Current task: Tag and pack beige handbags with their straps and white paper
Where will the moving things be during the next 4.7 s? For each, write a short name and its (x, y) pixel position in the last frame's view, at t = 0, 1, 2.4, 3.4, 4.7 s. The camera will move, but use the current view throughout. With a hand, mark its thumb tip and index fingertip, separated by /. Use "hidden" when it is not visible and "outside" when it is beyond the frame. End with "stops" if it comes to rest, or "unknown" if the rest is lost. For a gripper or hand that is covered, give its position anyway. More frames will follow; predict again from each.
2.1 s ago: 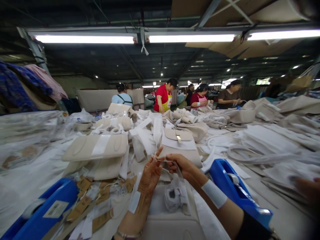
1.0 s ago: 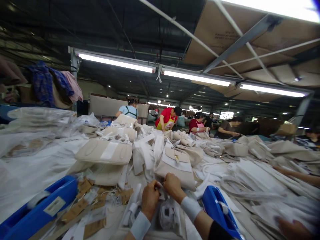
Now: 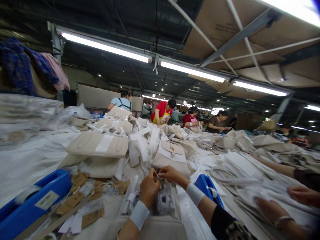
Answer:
left hand: (155, 181)/(157, 177) (150, 171)/(147, 167) (155, 173)/(154, 168) (162, 184)/(168, 185) (157, 185)/(165, 184)
right hand: (159, 178)/(160, 178) (159, 174)/(162, 177) (161, 174)/(159, 172) (176, 182)/(174, 186) unknown

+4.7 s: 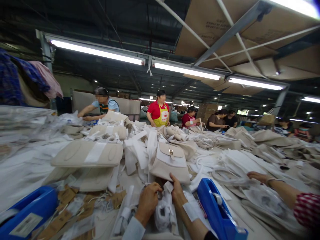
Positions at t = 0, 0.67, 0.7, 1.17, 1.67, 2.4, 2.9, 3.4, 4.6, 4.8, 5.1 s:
beige handbag with coiled wrapped strap: (161, 233) outside outside outside outside (155, 234) outside (156, 235) (155, 238) stops
white paper strip: hidden (158, 168) (158, 168) (158, 168) (158, 168) (160, 164) (179, 177) (179, 177) (188, 166) stops
left hand: (155, 195)/(164, 193) (157, 196)/(166, 194) (157, 196)/(166, 193) (154, 193)/(162, 185) (151, 188)/(156, 188) (149, 199)/(154, 201) (152, 196)/(155, 201) (154, 194)/(155, 199) stops

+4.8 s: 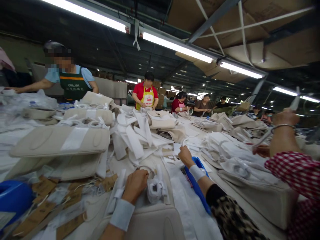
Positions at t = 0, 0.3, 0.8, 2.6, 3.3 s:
right hand: (177, 153)/(180, 152) (173, 176)/(179, 174) (175, 166)/(178, 165) (172, 170)/(177, 170) (179, 159)/(182, 159)

